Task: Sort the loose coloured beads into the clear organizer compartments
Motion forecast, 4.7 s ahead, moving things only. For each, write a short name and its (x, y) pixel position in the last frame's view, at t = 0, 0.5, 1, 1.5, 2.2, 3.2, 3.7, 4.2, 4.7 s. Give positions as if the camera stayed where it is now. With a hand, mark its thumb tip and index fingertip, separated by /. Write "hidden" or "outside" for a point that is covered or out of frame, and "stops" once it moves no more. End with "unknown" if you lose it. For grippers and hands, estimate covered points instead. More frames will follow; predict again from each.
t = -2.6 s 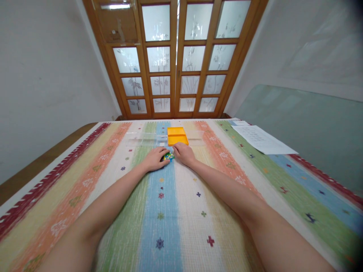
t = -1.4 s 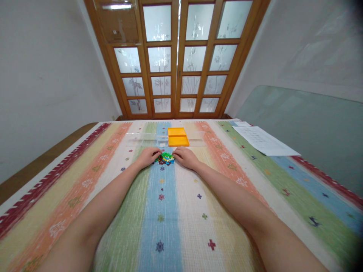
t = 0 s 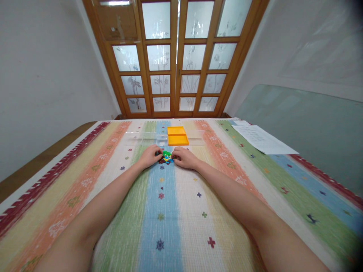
green bead: hidden hidden (147, 141) (136, 139) (138, 140) (137, 144) stops
left hand: (162, 155)/(162, 156) (161, 154)/(163, 154) (147, 143)/(148, 142) (135, 141)/(135, 139) (137, 142)/(139, 140) (156, 153)/(159, 153) (159, 153)/(162, 153) (159, 152)/(160, 152) (152, 146)/(153, 145)
right hand: (175, 160)/(172, 159) (172, 159)/(170, 159) (177, 151)/(175, 151) (177, 150)/(174, 150) (180, 148)/(176, 148) (193, 140)/(190, 138) (188, 143)/(185, 139) (186, 144)/(183, 140) (184, 145)/(181, 141)

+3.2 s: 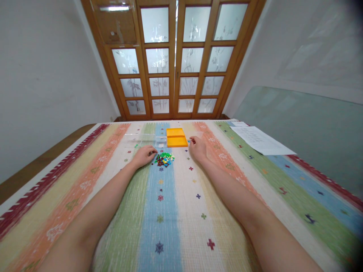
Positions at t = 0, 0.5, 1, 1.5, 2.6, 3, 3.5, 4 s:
left hand: (155, 154)/(158, 154) (158, 155)/(161, 155) (158, 154)/(159, 154) (151, 148)/(152, 147) (145, 145)/(147, 141) (145, 145)/(146, 140) (146, 146)/(149, 143) (151, 148)/(154, 147)
right hand: (192, 142)/(189, 139) (186, 144)/(184, 141) (184, 146)/(181, 142) (182, 147)/(179, 143) (182, 148)/(179, 144) (181, 148)/(179, 144) (177, 152)/(174, 151) (175, 155)/(172, 155)

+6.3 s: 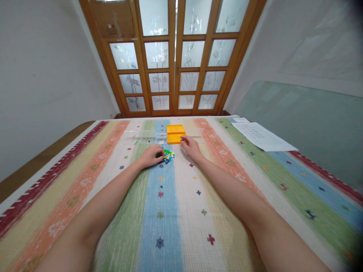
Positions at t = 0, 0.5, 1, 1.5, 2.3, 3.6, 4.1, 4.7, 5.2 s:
yellow bead: hidden hidden hidden (161, 146) (156, 140) (160, 142) stops
green bead: hidden hidden hidden hidden hidden (154, 153) (156, 150) (136, 138) (136, 142)
left hand: (164, 157)/(164, 157) (165, 156)/(163, 157) (163, 153)/(163, 153) (159, 147)/(161, 146) (154, 140)/(154, 141) (151, 153)/(155, 152) (157, 152)/(157, 151) (135, 139)/(134, 137) (136, 140)/(136, 137)

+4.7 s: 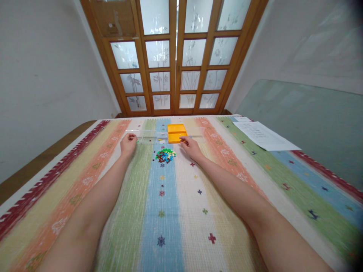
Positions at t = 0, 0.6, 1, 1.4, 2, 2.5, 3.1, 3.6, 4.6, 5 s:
left hand: (136, 138)/(136, 137) (137, 139)/(138, 137) (154, 152)/(155, 151) (154, 153)/(155, 153) (147, 142)/(149, 141) (146, 141)/(145, 141) (153, 161)/(154, 158) (154, 153)/(154, 153) (146, 139)/(145, 138) (152, 143)/(153, 143)
right hand: (182, 143)/(180, 139) (182, 143)/(179, 139) (182, 143)/(179, 140) (182, 143)/(179, 140) (182, 143)/(179, 141) (181, 144)/(179, 142) (181, 144)/(178, 143) (181, 144)/(178, 143) (181, 144)/(178, 144) (163, 163)/(159, 160)

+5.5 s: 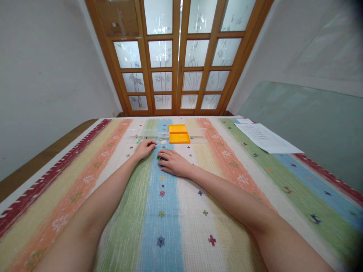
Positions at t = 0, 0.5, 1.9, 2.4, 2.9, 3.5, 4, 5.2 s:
left hand: (155, 146)/(157, 145) (156, 147)/(158, 146) (160, 155)/(161, 156) (160, 160)/(162, 159) (160, 161)/(161, 161) (160, 154)/(158, 152) (156, 146)/(153, 146) (155, 152)/(160, 150)
right hand: (162, 169)/(159, 166) (162, 168)/(160, 169) (187, 140)/(185, 139) (186, 140)/(184, 140) (185, 140)/(183, 140) stops

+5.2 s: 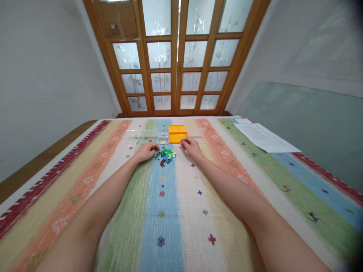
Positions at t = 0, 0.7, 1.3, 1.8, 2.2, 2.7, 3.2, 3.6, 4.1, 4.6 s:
left hand: (155, 152)/(159, 151) (157, 153)/(158, 153) (156, 153)/(158, 154) (157, 154)/(159, 153) (157, 152)/(158, 151) (139, 141)/(139, 139) (140, 140)/(141, 138) (164, 157)/(167, 148) (166, 158)/(170, 152) (163, 154)/(167, 152)
right hand: (183, 142)/(181, 142) (183, 142)/(181, 143) (183, 142)/(181, 143) (182, 144)/(179, 144) (165, 164)/(162, 150) (158, 161)/(157, 155) (166, 158)/(163, 150) (171, 157)/(170, 150) (173, 151)/(169, 149) (178, 156)/(176, 150)

